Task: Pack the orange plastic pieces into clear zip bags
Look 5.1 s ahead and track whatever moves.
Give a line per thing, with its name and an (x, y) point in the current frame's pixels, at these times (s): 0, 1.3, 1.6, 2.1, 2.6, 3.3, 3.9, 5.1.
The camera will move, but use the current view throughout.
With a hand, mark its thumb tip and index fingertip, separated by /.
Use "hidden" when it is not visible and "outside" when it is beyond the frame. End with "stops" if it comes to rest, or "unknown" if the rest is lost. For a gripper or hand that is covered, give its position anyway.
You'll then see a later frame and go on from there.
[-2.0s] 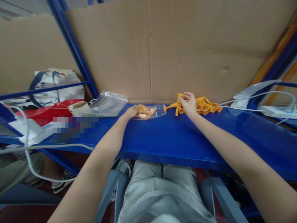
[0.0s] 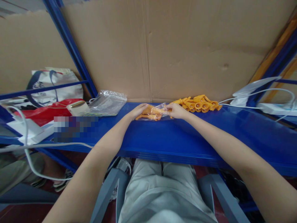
left hand: (150, 104)/(153, 107) (151, 106)/(151, 105) (151, 103)/(154, 107) (150, 107)/(149, 103) (148, 101)/(150, 103) (148, 103)/(148, 102) (150, 107)/(149, 108) (151, 108)/(150, 110)
right hand: (164, 112)/(164, 114) (165, 112)/(166, 112) (166, 108)/(167, 108) (163, 112)/(162, 112) (161, 111)/(162, 112) (158, 114)/(162, 117) (158, 112)/(161, 115) (162, 111)/(162, 115)

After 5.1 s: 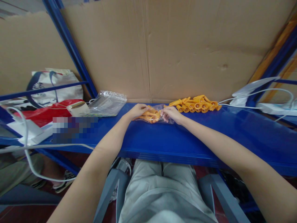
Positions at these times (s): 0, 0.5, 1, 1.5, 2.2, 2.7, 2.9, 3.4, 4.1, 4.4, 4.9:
clear zip bag with colorful header: (150, 115) (146, 117) (149, 121) (151, 121) (151, 123) (152, 123) (152, 122) (156, 123) (156, 123) (156, 124) (153, 122)
left hand: (151, 108)/(150, 111) (143, 103)/(143, 107) (142, 108)/(143, 109) (147, 107)/(147, 106) (149, 110)/(149, 112) (148, 107)/(148, 108) (147, 104)/(147, 105) (150, 110)/(147, 109) (147, 112)/(147, 109) (145, 113)/(145, 110) (141, 111)/(144, 114)
right hand: (162, 111)/(162, 115) (162, 111)/(164, 114) (166, 106)/(170, 115) (169, 108)/(169, 108) (168, 110)/(169, 109) (167, 111)/(168, 109) (167, 111)/(168, 109) (168, 111)/(170, 108) (168, 111)/(170, 108) (169, 112)/(170, 110) (173, 113)/(172, 116)

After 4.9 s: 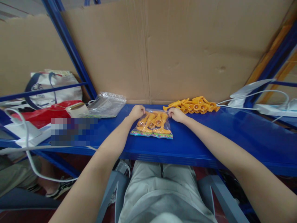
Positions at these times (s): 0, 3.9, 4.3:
clear zip bag with colorful header: (153, 123) (249, 114) (253, 115)
left hand: (141, 112)/(143, 115) (138, 106)/(143, 107) (137, 109)/(138, 106)
right hand: (172, 114)/(171, 117) (230, 110)/(247, 111) (230, 107)/(241, 103)

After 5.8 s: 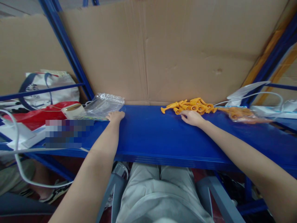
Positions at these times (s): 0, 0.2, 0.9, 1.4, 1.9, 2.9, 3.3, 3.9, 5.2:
clear zip bag with colorful header: (103, 106) (103, 107) (107, 100) (151, 110) (148, 112) (147, 111) (150, 111) (147, 112) (153, 113)
orange plastic horn piece: (169, 107) (169, 107) (169, 107) (169, 107) (169, 107) (169, 107) (179, 97) (173, 111) (159, 114)
right hand: (182, 115)/(179, 117) (182, 115)/(179, 117) (182, 115)/(178, 116) (182, 115)/(178, 116) (182, 115)/(178, 116) (174, 107)/(173, 105) (182, 98)/(183, 95) (177, 110)/(174, 107) (163, 117)/(162, 113)

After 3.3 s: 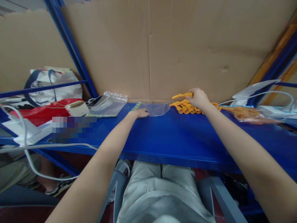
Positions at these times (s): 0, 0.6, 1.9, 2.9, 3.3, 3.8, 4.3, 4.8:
orange plastic horn piece: (183, 95) (176, 109) (162, 113) (155, 109) (152, 108) (152, 110) (153, 110) (156, 111)
left hand: (149, 114)/(148, 111) (148, 115)/(148, 110) (146, 108)/(150, 106) unknown
right hand: (186, 97)/(186, 93) (180, 108)/(177, 106) (166, 116)/(164, 111) (158, 112)/(157, 108) (154, 111)/(154, 109) (155, 112)/(156, 111) (153, 113)/(154, 110) (153, 114)/(154, 112)

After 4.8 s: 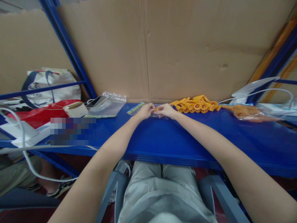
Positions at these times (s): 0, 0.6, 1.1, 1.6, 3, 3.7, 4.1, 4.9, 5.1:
clear zip bag with colorful header: (148, 110) (151, 109) (150, 110) (151, 111) (151, 113) (148, 111) (147, 110) (152, 114) (159, 114)
orange plastic horn piece: (155, 110) (156, 109) (154, 110) (141, 112) (148, 115) (144, 114) (143, 113) (149, 116) (153, 117)
orange plastic horn piece: hidden hidden hidden hidden (177, 104) (176, 104) (175, 101) (164, 111) (165, 111)
left hand: (153, 110)/(154, 110) (153, 107)/(155, 105) (152, 105)/(153, 107) (155, 105)/(158, 106) (150, 108)/(151, 110) (143, 108)/(145, 109) (141, 108)/(143, 109) (150, 108)/(150, 108) (153, 106)/(156, 109)
right hand: (152, 113)/(153, 111) (154, 110)/(152, 105) (153, 112)/(154, 110) (151, 116)/(153, 112) (158, 116)/(153, 116) (174, 111)/(175, 108) (177, 105)/(175, 99) (169, 112)/(167, 108) (170, 112)/(168, 110)

